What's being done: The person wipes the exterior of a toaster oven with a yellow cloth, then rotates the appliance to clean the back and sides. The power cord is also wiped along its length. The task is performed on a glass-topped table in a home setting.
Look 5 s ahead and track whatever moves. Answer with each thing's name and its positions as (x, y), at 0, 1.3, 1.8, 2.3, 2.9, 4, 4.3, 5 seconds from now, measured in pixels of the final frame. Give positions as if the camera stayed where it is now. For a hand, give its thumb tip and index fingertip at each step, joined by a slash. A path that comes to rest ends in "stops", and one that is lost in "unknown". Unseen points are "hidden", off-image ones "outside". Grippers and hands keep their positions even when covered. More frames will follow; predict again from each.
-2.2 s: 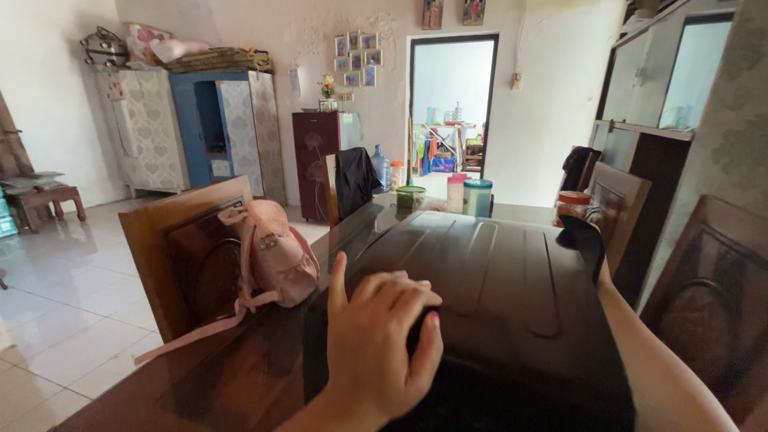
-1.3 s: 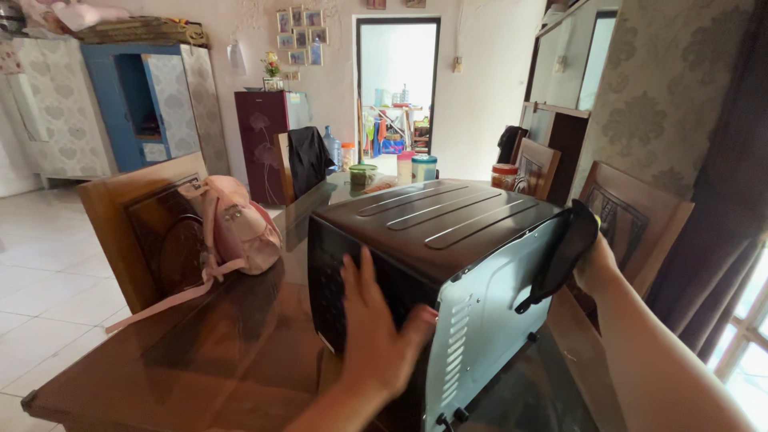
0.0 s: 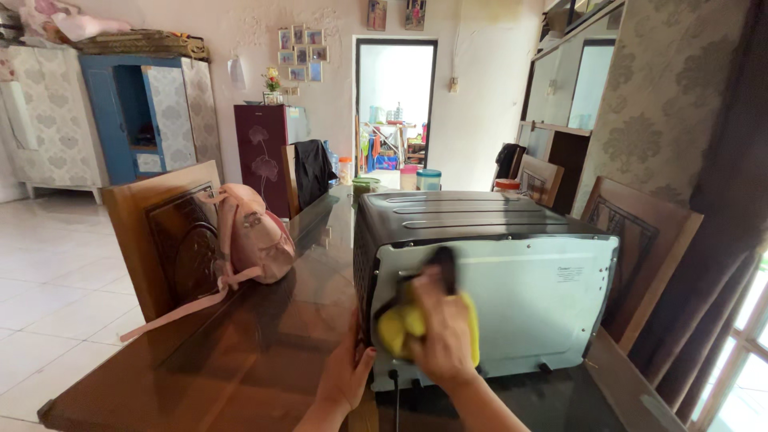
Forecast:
yellow and dark gray cloth: (426, 312) (440, 285) (395, 323) (402, 341) (461, 321) (415, 391) (418, 408) (403, 415)
black power cord with plug: (396, 406) (396, 406) (396, 406) (396, 406) (396, 406) (396, 406) (396, 406) (396, 422)
left hand: (372, 343)/(352, 309) (372, 344)/(351, 317) (372, 344)/(353, 319) (371, 353)/(350, 317) (371, 350)/(352, 316) (373, 351)/(353, 322) (374, 352)/(354, 322) (356, 416)/(357, 404)
right hand: (424, 331)/(434, 277) (424, 305)/(441, 253) (398, 336)/(393, 279) (403, 363)/(395, 310) (461, 351)/(464, 306) (411, 410)/(406, 371) (394, 410)/(395, 388) (385, 426)/(402, 400)

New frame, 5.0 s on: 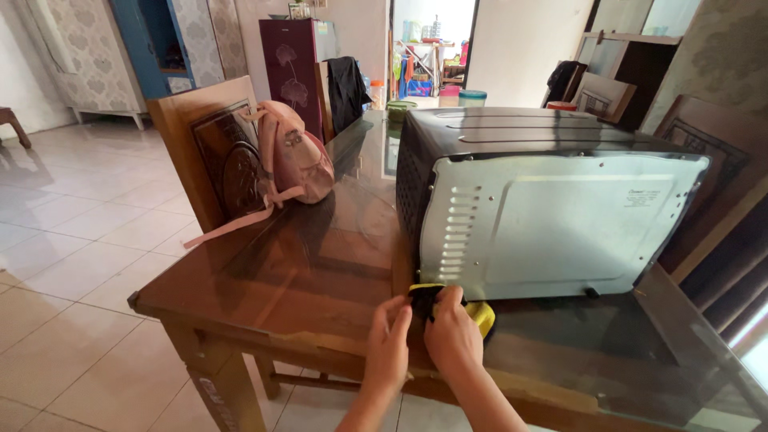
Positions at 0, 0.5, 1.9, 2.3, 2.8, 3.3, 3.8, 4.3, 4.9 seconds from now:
yellow and dark gray cloth: (448, 311) (450, 365) (419, 347) (448, 429) outside outside outside outside outside
black power cord with plug: (443, 308) (447, 326) outside (457, 389) (469, 408) (462, 401) (432, 407) (387, 416) (338, 412)
left hand: (404, 309)/(404, 301) (442, 406)/(484, 424) outside (429, 373)/(447, 386) (447, 359)/(460, 366) (452, 372)/(466, 377) (470, 385)/(509, 405) (388, 353)/(417, 366) (457, 380)/(482, 380)
right hand: (430, 319)/(447, 299) (448, 368)/(469, 351) (433, 303)/(426, 311) (460, 422)/(475, 417) outside (472, 415)/(481, 407) outside outside/(518, 424) outside/(533, 414)

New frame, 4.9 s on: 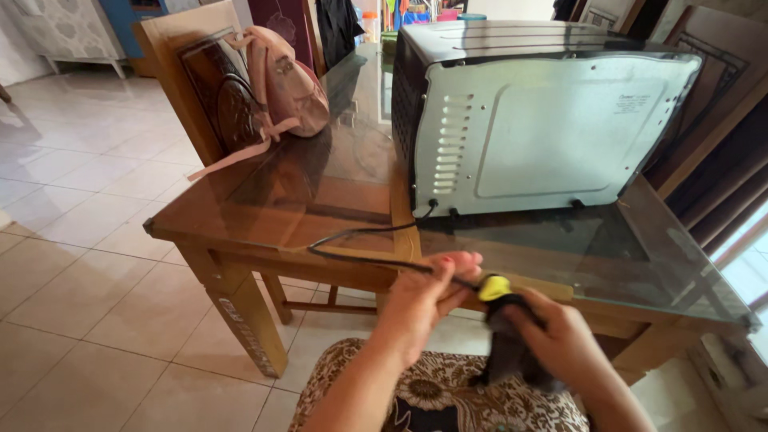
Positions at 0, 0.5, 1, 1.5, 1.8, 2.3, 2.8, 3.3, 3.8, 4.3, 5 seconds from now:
yellow and dark gray cloth: (508, 334) (485, 328) (476, 369) (494, 351) (458, 385) (473, 383) (428, 391) (450, 385) (480, 345) (489, 344) (468, 359)
black power cord with plug: (336, 256) (296, 253) (271, 257) (247, 239) (256, 229) (232, 263) (243, 230) (259, 212) (238, 243) (253, 224) (258, 234)
left hand: (444, 264)/(466, 264) (430, 267)/(449, 264) (425, 277)/(446, 287) (360, 280)/(379, 302) (423, 302)/(436, 323) (388, 313)/(412, 337) (386, 311)/(409, 332) (408, 297)/(430, 323) (448, 300)/(459, 296) (442, 273)/(449, 259) (444, 297)/(451, 279)
right hand: (509, 314)/(512, 300) (484, 310)/(492, 298) (475, 351)/(473, 339) (529, 325)/(505, 326) (479, 352)/(461, 352) (492, 359)/(479, 354) (442, 410)/(431, 369) (457, 401)/(454, 365) (485, 344)/(488, 316) (504, 323)/(502, 308) (490, 331)/(481, 323)

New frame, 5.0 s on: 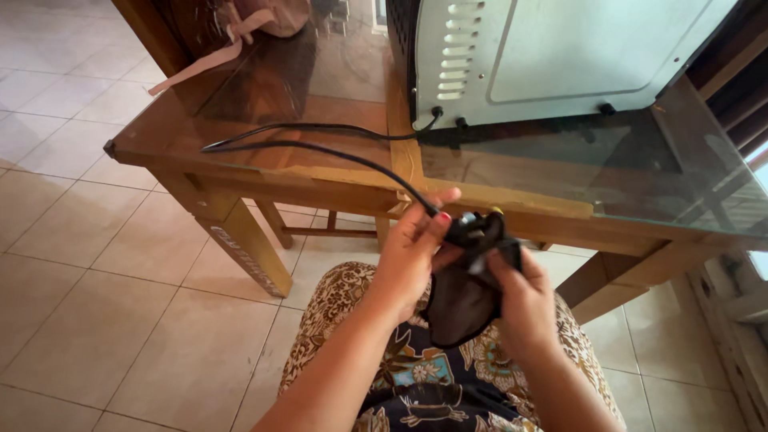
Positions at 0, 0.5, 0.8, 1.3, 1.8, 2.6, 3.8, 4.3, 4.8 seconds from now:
yellow and dark gray cloth: (470, 282) (473, 282) (470, 271) (493, 268) (488, 296) (484, 245) (550, 174) outside outside
black power cord with plug: (222, 148) (218, 172) (210, 177) (204, 224) (203, 204) (195, 211) (338, 58) (333, 48) (333, 48)
left hand: (447, 218)/(456, 197) (449, 219)/(457, 211) (465, 221)/(461, 214) (486, 240)/(481, 234) (480, 251)/(480, 247) (454, 226)/(452, 214) (337, 75)/(329, 71) (384, 59)/(376, 42) (386, 66)/(382, 66)
right hand: (496, 253)/(486, 245) (502, 251)/(484, 250) (498, 248)/(476, 250) (498, 246)/(493, 235) (494, 263)/(491, 262) (490, 273)/(489, 234) (570, 146)/(601, 139) (473, 7)/outside (512, 30)/outside

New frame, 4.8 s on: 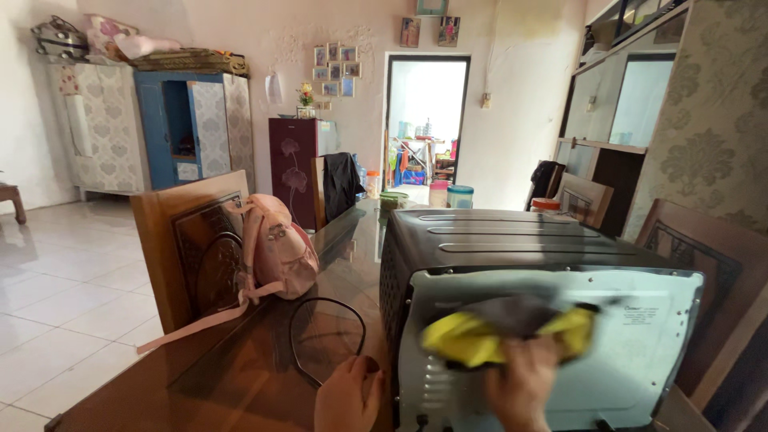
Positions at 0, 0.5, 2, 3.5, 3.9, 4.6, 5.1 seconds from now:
yellow and dark gray cloth: (510, 330) (451, 358) (435, 389) (616, 409) (609, 392) outside outside
left hand: (378, 370)/(374, 366) (383, 376)/(377, 366) (392, 412)/(384, 387) (396, 405)/(388, 420) (396, 408)/(383, 420) stops
right hand: (497, 358)/(503, 326) (465, 390)/(465, 360) (449, 428)/(433, 395) (566, 387)/(566, 379) (574, 387)/(599, 375) outside outside

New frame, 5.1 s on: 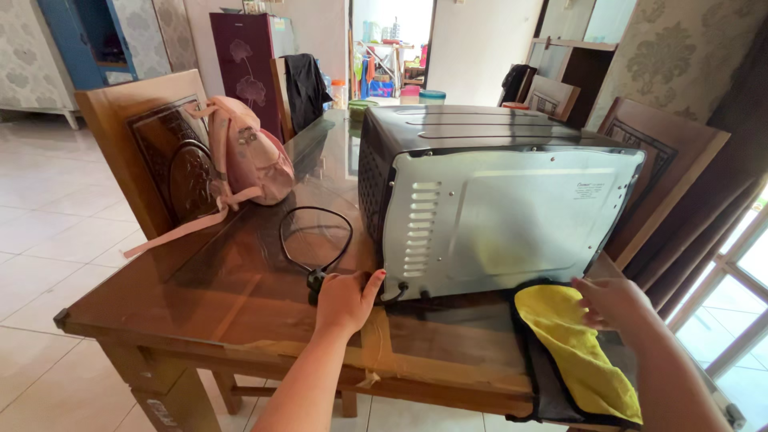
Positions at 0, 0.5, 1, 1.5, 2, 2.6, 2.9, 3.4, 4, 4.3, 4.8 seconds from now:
yellow and dark gray cloth: (574, 353) (607, 299) (579, 259) (538, 314) (540, 310) (518, 198) (502, 192) (527, 221) (459, 223) (414, 235) (420, 234)
right hand: (571, 281)/(583, 301) (614, 240)/(625, 240) (649, 223)/(648, 234) (544, 300)/(565, 292) (532, 333)/(528, 305) (499, 238)/(514, 193) (481, 202)/(512, 179) (507, 224)/(549, 203) (446, 237)/(435, 220) (425, 260)/(393, 244) (424, 255)/(405, 245)

